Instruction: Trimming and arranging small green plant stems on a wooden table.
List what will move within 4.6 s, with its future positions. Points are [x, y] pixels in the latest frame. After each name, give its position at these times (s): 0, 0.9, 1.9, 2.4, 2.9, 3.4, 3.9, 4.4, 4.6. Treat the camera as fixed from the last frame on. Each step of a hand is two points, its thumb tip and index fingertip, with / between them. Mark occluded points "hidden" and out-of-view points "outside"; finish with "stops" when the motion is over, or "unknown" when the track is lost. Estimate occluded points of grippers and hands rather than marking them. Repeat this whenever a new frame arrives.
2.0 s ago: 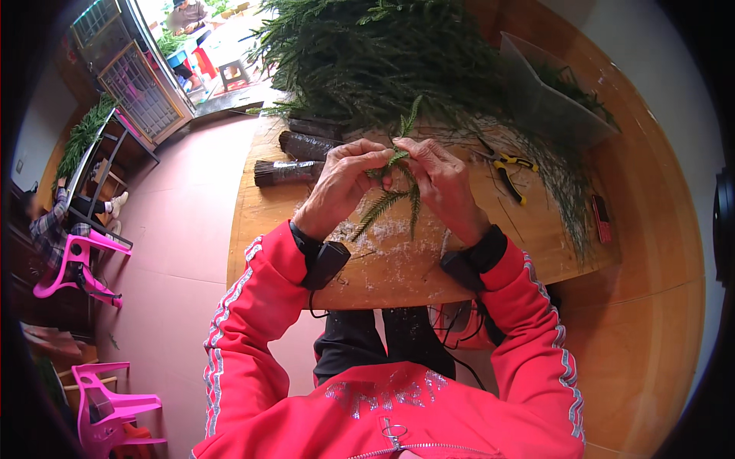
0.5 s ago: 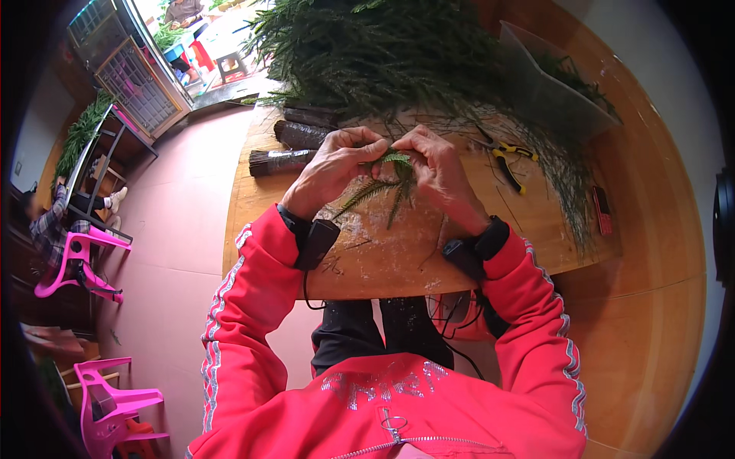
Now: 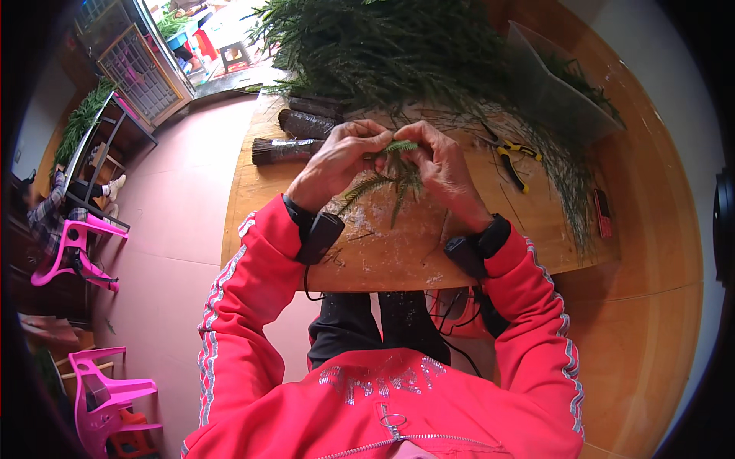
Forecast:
green fir sprig: [393, 161] [401, 172] [413, 159] [409, 144] [412, 144] [405, 153] [390, 169] stops
left hand: [389, 134]/[390, 138] [386, 151]/[393, 156] [406, 149]/[404, 151] [390, 133]/[398, 137] [396, 132]/[405, 142] [401, 132]/[404, 148] [392, 145]/[388, 156] [380, 141]/[383, 149] [382, 142]/[385, 149]
right hand: [412, 147]/[402, 136] [415, 161]/[410, 151] [423, 150]/[423, 151] [414, 143]/[419, 125] [424, 144]/[422, 127] [425, 142]/[416, 131] [400, 161]/[398, 166] [401, 163]/[397, 151] [408, 165]/[401, 150]

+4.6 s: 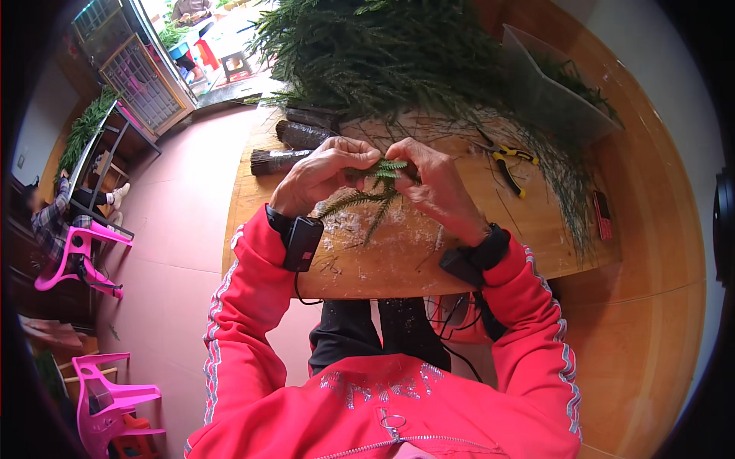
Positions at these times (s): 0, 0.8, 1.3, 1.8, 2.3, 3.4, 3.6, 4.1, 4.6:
green fir sprig: [384, 176] [390, 177] [409, 176] [409, 155] [405, 154] [403, 145] [403, 145] [402, 153] [397, 155]
left hand: [376, 151]/[378, 158] [380, 158]/[384, 163] [385, 166]/[396, 169] [391, 145]/[405, 154] [389, 140]/[399, 146] [382, 140]/[395, 150] [381, 142]/[393, 150] [389, 137]/[398, 143] [385, 140]/[391, 142]
right hand: [401, 173]/[395, 158] [410, 167]/[402, 156] [419, 161]/[412, 153] [416, 138]/[417, 148] [413, 135]/[417, 135] [417, 141]/[418, 123] [419, 142]/[414, 125] [412, 144]/[406, 135] [410, 141]/[407, 140]

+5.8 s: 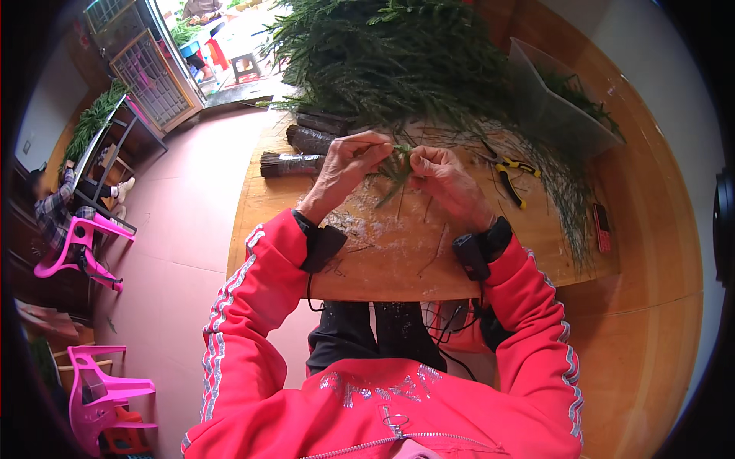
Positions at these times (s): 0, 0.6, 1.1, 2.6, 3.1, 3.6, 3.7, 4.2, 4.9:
green fir sprig: [397, 164] [392, 168] [389, 163] [391, 179] [391, 172] [397, 173] [399, 171] [405, 150] [402, 153]
left hand: [388, 146]/[390, 147] [386, 152]/[390, 152] [377, 142]/[385, 151] [388, 150]/[390, 168] [385, 150]/[392, 164] [384, 154]/[398, 161] [383, 149]/[396, 152] [356, 129]/[361, 113] [387, 156]/[397, 167]
right hand: [415, 158]/[404, 161] [406, 167]/[396, 168] [405, 156]/[396, 155] [405, 168]/[394, 164] [410, 160]/[409, 151] [411, 157]/[411, 153] [412, 156]/[411, 153] [427, 141]/[429, 139] [420, 147]/[423, 147]

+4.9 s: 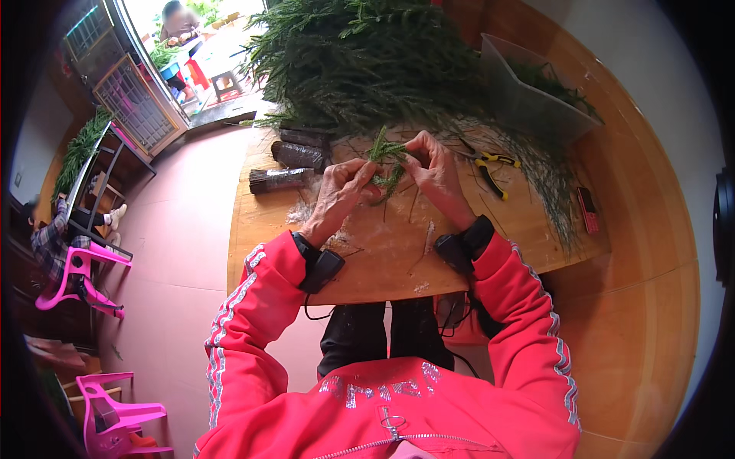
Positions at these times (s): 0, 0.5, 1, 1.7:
green fir sprig: [388, 158] [374, 168] [371, 175] [376, 174]
left hand: [374, 163]/[384, 172] [365, 161]/[379, 170] [375, 154]/[384, 157] [370, 160]/[386, 158]
right hand: [404, 152]/[407, 151] [389, 162]/[393, 158] [391, 159]/[393, 161] [487, 173]/[491, 148]

